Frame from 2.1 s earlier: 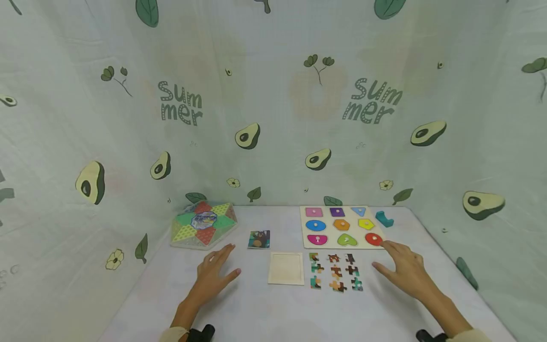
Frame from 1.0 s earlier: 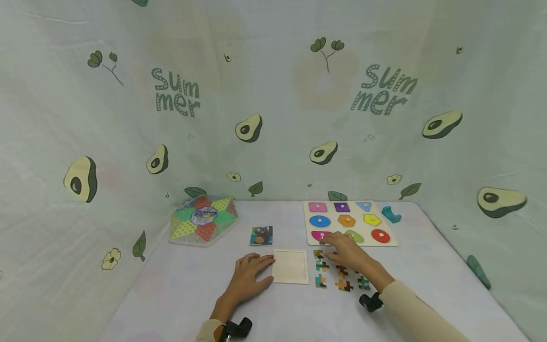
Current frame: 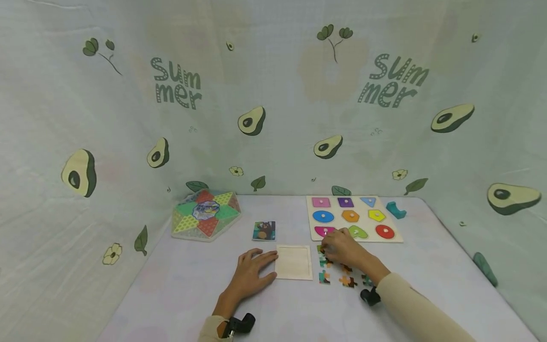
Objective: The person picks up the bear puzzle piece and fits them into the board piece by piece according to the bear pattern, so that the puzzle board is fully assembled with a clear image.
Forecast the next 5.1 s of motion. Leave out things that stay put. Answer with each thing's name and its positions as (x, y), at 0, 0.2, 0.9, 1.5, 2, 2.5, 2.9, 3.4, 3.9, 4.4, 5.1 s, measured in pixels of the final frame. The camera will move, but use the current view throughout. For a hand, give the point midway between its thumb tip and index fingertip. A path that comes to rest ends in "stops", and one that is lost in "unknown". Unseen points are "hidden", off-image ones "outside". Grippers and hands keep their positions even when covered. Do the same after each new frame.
green and brown corner puzzle piece: (321, 249) (321, 247) (309, 242) (300, 244) (295, 245) (290, 247) (286, 249) stops
right hand: (326, 255) (325, 252) (313, 249) (303, 250) (297, 251) (292, 252) (289, 255) (286, 257) (285, 255) (283, 255) (310, 251)

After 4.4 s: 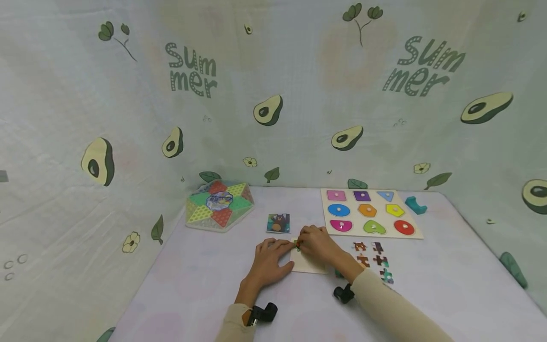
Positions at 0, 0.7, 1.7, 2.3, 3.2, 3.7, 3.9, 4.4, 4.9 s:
brown bear face puzzle piece: (360, 246) (360, 246) (360, 246) (360, 246) (360, 246) (355, 240) (351, 239) (344, 237) (333, 237)
right hand: (299, 249) (328, 246) (362, 250) (366, 250) (363, 251) (357, 246) (353, 246) (346, 244) (335, 243)

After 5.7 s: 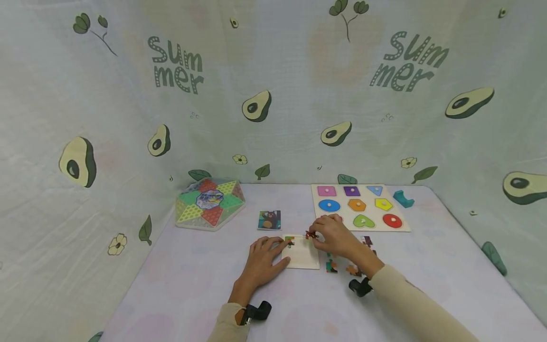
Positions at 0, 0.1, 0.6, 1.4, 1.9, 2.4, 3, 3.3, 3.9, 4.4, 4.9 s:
brown bear face puzzle piece: (311, 235) (310, 235) (306, 236) (299, 238) stops
right hand: (313, 240) (312, 240) (308, 241) (302, 243) (301, 246) (305, 242) (342, 231) (355, 234) (371, 239) stops

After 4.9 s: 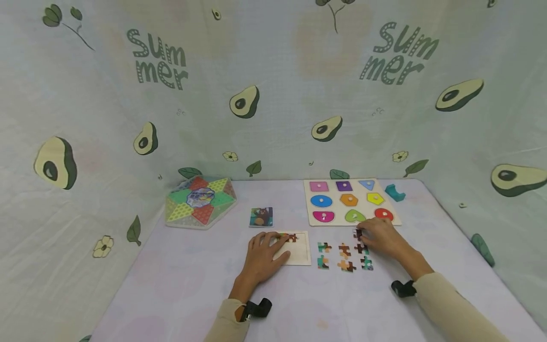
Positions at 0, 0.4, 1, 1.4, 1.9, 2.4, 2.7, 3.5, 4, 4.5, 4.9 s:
dark purple corner puzzle piece: (359, 234) (354, 228) (341, 224) (334, 225) (325, 226) (316, 227) (312, 229) (303, 232) (301, 237) stops
right hand: (363, 236) (358, 231) (344, 228) (336, 227) (326, 228) (317, 231) (313, 232) (304, 237) (302, 242) stops

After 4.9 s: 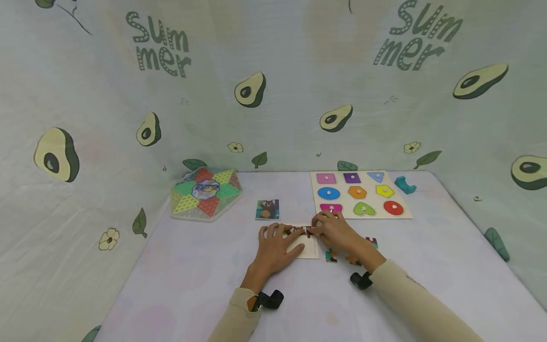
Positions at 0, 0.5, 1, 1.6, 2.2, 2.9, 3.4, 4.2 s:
teal and brown edge puzzle piece: (333, 241) (333, 241) (333, 241) (333, 240) (331, 238) (321, 232) (312, 233) (296, 237)
left hand: (305, 239) (306, 238) (307, 237) (303, 236) (289, 245) (289, 248) stops
right hand: (314, 235) (314, 236) (341, 233) (336, 244) (335, 243) (324, 238) (315, 238) (299, 242)

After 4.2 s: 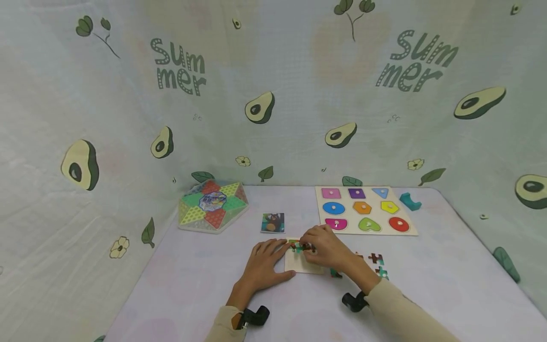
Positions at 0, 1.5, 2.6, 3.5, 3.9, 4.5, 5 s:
brown and orange bear belly puzzle piece: hidden (358, 257) (358, 257) (359, 258) (355, 250) (338, 248) (326, 247)
right hand: (303, 253) (298, 257) (355, 257) (363, 262) (358, 254) (341, 253) (328, 252)

